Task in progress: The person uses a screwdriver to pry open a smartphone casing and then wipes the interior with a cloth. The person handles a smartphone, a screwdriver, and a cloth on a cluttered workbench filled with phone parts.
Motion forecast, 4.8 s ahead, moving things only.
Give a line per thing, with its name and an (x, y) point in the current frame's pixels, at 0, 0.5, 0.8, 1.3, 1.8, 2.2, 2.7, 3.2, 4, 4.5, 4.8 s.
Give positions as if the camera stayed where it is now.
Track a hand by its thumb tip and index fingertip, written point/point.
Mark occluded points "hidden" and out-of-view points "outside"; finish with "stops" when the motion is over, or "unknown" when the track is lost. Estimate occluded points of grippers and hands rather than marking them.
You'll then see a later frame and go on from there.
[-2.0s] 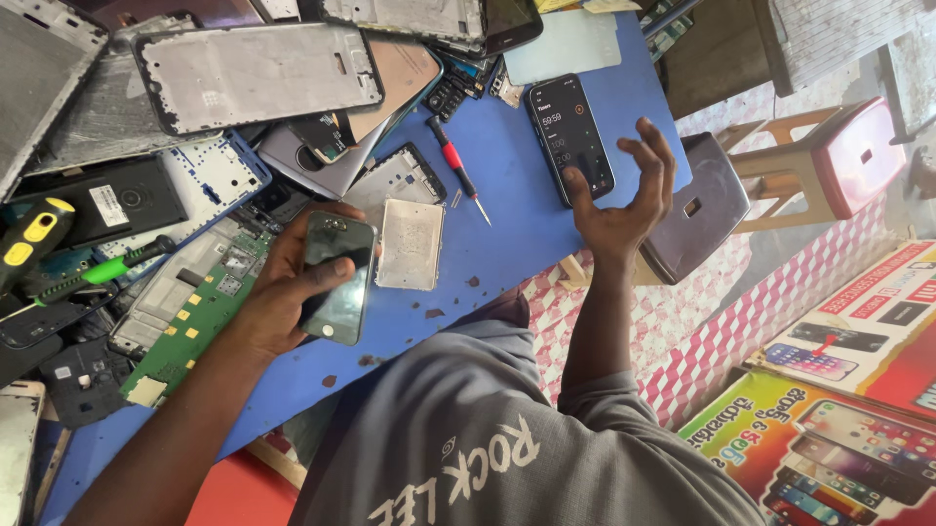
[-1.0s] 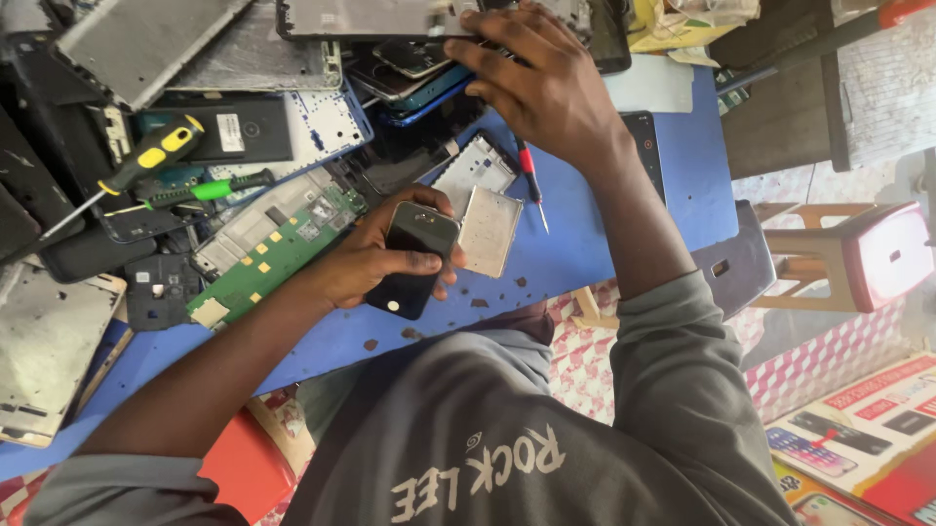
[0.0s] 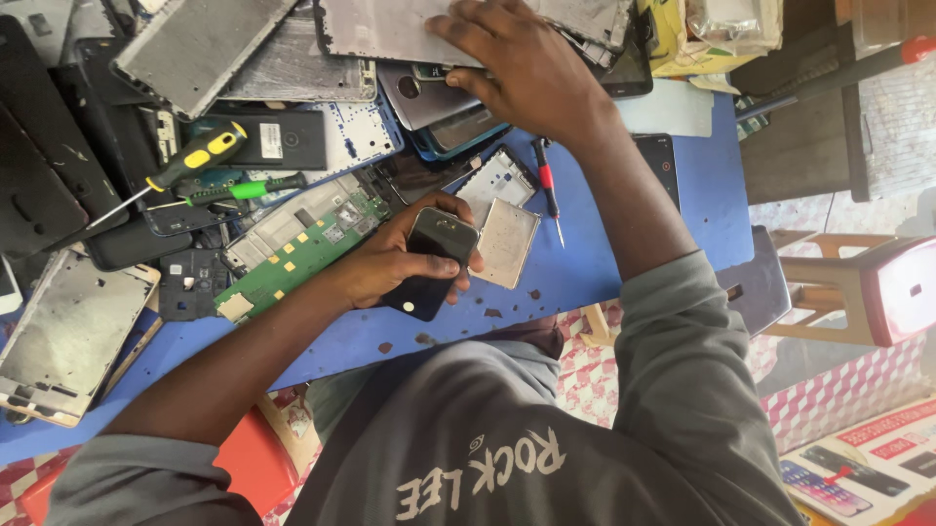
black smartphone with a white round sticker: (430, 264) (432, 268) (433, 265) (437, 260) (437, 268) (439, 268) (432, 265) (425, 269) (406, 257) (407, 234) (408, 236)
pale green flexible plastic sheet: (667, 110) (667, 110) (667, 110) (667, 110) (667, 110) (667, 110) (667, 110) (667, 110) (691, 142) (835, 208) (621, 166)
silver phone display panel with black rim: (402, 25) (413, 17) (419, 12) (430, 3) (430, 3) (430, 3) (430, 3) (430, 3) (430, 3) (430, 3) hidden
gold phone housing with exposed black end: (437, 72) (464, 56) (474, 49) (488, 41) stops
left hand: (456, 272)/(467, 222) (458, 275)/(469, 225) (459, 272)/(471, 222) (460, 267)/(473, 216) (460, 272)/(471, 220) (462, 272)/(473, 221) (456, 269)/(468, 219) (448, 273)/(460, 226) (389, 223)/(445, 185) (401, 224)/(452, 187) (430, 216)/(451, 198)

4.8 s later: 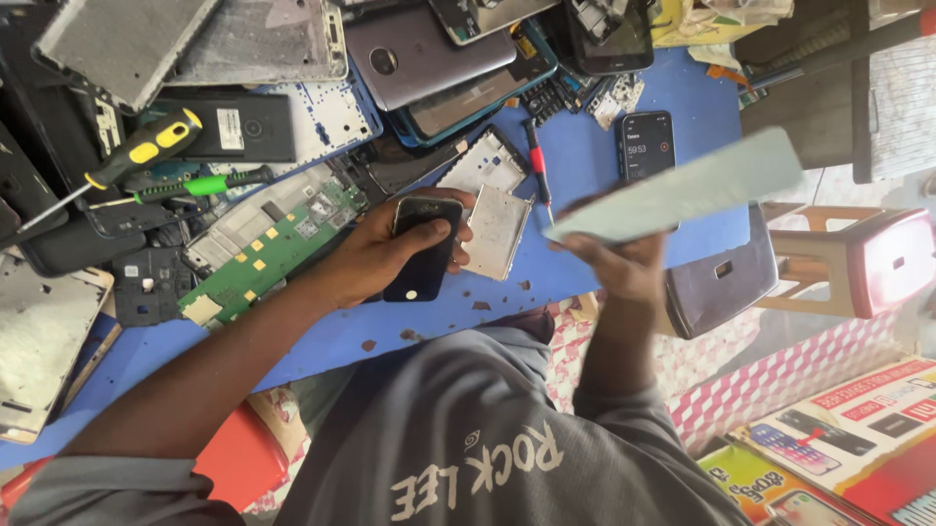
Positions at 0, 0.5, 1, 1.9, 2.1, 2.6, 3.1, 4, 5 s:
black smartphone with a white round sticker: (421, 248) (414, 237) (417, 226) (421, 206) (421, 206) (420, 201) (420, 199) (421, 218) (421, 233)
pale green flexible plastic sheet: (677, 187) (551, 142) (551, 163) (561, 178) (558, 173) (543, 186) (539, 174) (517, 198) (551, 224)
left hand: (447, 227)/(467, 204) (441, 221)/(456, 194) (442, 219)/(456, 193) (448, 213)/(454, 188) (451, 217)/(457, 189) (450, 207)/(455, 183) (450, 205)/(454, 183) (446, 225)/(448, 198) (448, 238)/(446, 215)
right hand: (574, 245)/(589, 211) (480, 198)/(483, 189) (477, 198)/(480, 188) (464, 198)/(480, 188) (463, 195)/(477, 185) (463, 193)/(479, 183) (464, 185)/(477, 176) (465, 212)/(481, 202) (463, 229)/(486, 220)

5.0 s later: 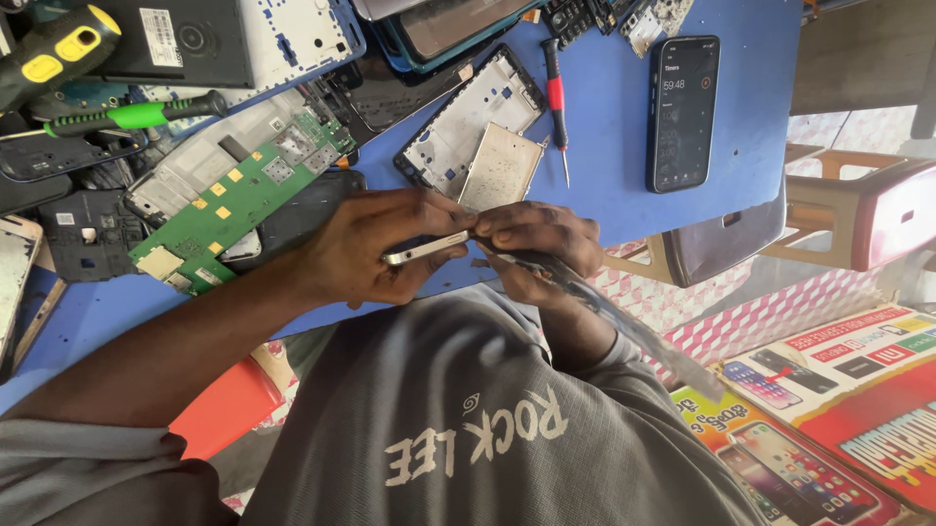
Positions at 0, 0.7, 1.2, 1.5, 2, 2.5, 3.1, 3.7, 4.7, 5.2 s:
black smartphone with a white round sticker: (427, 248) (424, 229) (418, 214) (411, 206) (406, 202) (404, 188) (400, 180) (401, 183) (385, 188) (390, 193)
pale green flexible plastic sheet: (611, 314) (596, 293) (561, 319) (552, 299) (574, 281) (589, 259) (554, 256) (542, 288) (531, 255) (525, 244)
left hand: (459, 254)/(458, 228) (456, 231)/(459, 200) (447, 219)/(455, 192) (444, 213)/(445, 188) (439, 208)/(441, 184) (437, 198)/(438, 179) (435, 192)/(433, 173) (436, 196)/(431, 174) (431, 204)/(424, 188) (433, 213)/(429, 194)
right hand: (478, 245)/(507, 238) (478, 213)/(502, 211) (457, 204)/(493, 208) (454, 202)/(487, 204) (454, 188)/(479, 184) (458, 178)/(481, 173) (448, 166)/(468, 164) (446, 169)/(455, 167) (428, 175)/(426, 165) (418, 181)/(421, 168)

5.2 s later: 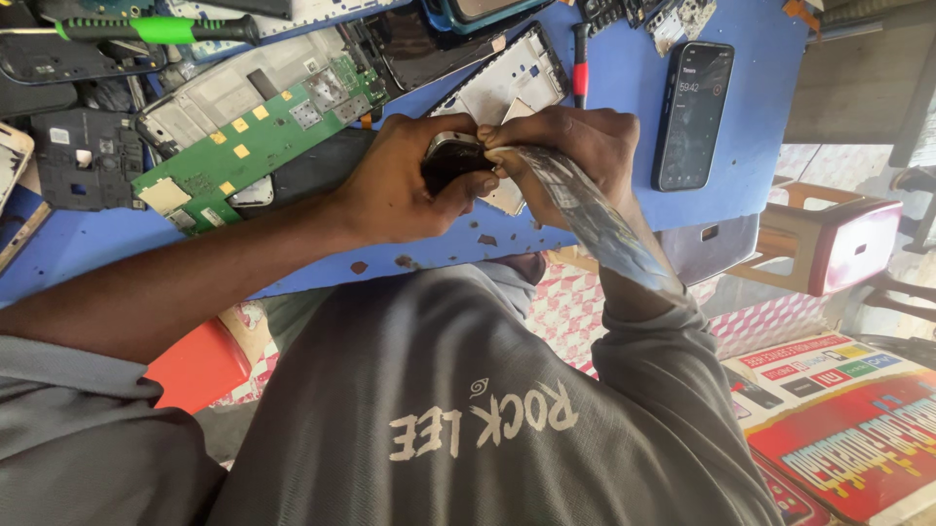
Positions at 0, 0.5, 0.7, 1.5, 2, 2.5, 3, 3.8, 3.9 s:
black smartphone with a white round sticker: (455, 158) (452, 161) (451, 161) (447, 172) (443, 180) (449, 183) (448, 188) (435, 196) (433, 194)
pale green flexible plastic sheet: (597, 219) (575, 225) (569, 227) (553, 208) (530, 210) (557, 198) (563, 235) (513, 226) (516, 243)
left hand: (497, 182)/(492, 164) (489, 186)/(486, 167) (488, 187)/(485, 165) (474, 194)/(476, 168) (467, 200)/(461, 181) (471, 208)/(473, 181) (472, 216)/(482, 193) (473, 220)/(474, 192) (472, 220)/(471, 193)
right hand: (493, 147)/(503, 132) (480, 164)/(487, 133) (476, 167)/(477, 135) (462, 159)/(469, 130) (453, 180)/(448, 136) (462, 158)/(460, 136) (484, 176)/(473, 156) (463, 188)/(472, 155) (459, 186)/(466, 160)

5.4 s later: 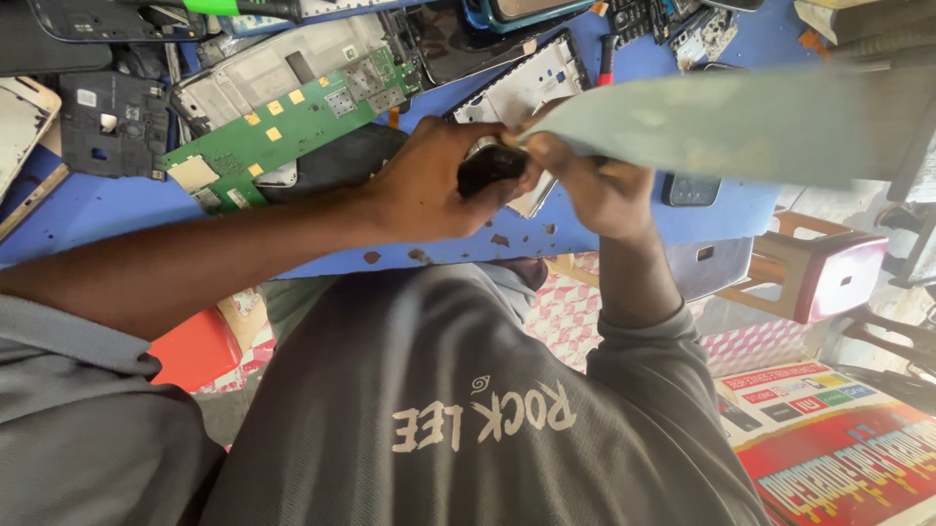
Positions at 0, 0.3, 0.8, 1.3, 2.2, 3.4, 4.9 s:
black smartphone with a white round sticker: (491, 167) (469, 158) (463, 124) (484, 102) (478, 120) (487, 112) (506, 140)
pale green flexible plastic sheet: (702, 126) (746, 114) (637, 170) (684, 208) (632, 289) (602, 225) (732, 224)
left hand: (514, 185)/(515, 164) (491, 76)/(529, 130) (435, 33)/(518, 64) (532, 131)/(538, 68) (517, 177)/(522, 128) (533, 177)/(548, 123) (537, 210)/(542, 111)
right hand: (542, 137)/(532, 127) (587, 130)/(602, 113) (512, 208)/(522, 184) (548, 181)/(561, 168) (546, 200)/(574, 202) (535, 162)/(544, 156) (573, 165)/(557, 165)

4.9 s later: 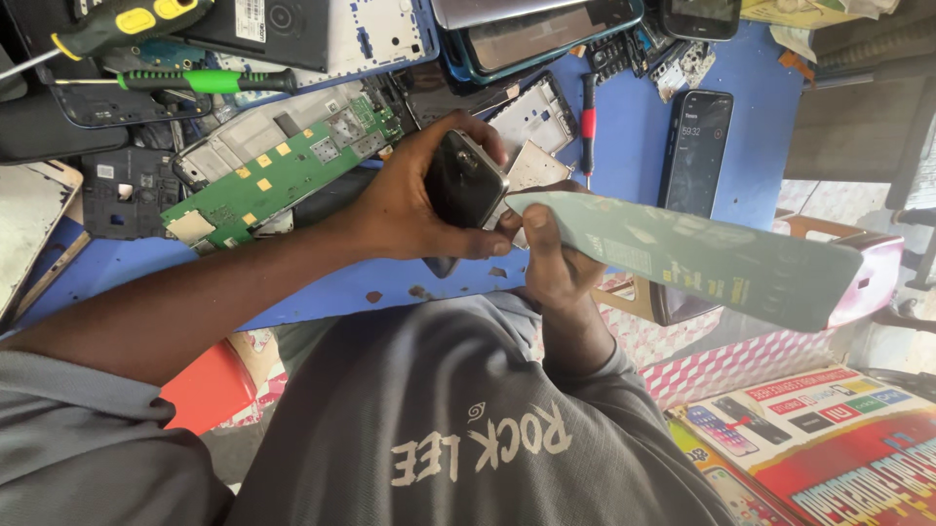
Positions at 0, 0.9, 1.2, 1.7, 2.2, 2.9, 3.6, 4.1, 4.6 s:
black smartphone with a white round sticker: (464, 187) (453, 180) (454, 176) (449, 176) (449, 174) (449, 174) (449, 172) (448, 169) (453, 177)
pale green flexible plastic sheet: (687, 257) (622, 303) (634, 297) (601, 306) (589, 309) (591, 306) (599, 294) (628, 249) (607, 228)
left hand: (499, 251)/(495, 158) (495, 234)/(465, 157) (499, 224)/(459, 162) (490, 209)/(446, 163) (488, 204)/(439, 158) (487, 202)/(438, 160) (482, 195)/(438, 161) (477, 191)/(438, 151) (473, 198)/(442, 157)
right hand: (531, 206)/(519, 205) (509, 204)/(513, 194) (508, 201)/(512, 193) (492, 194)/(510, 189) (493, 188)/(515, 186) (492, 187)/(511, 184) (491, 177)/(495, 178) (493, 167)/(491, 174) (501, 164)/(504, 164)

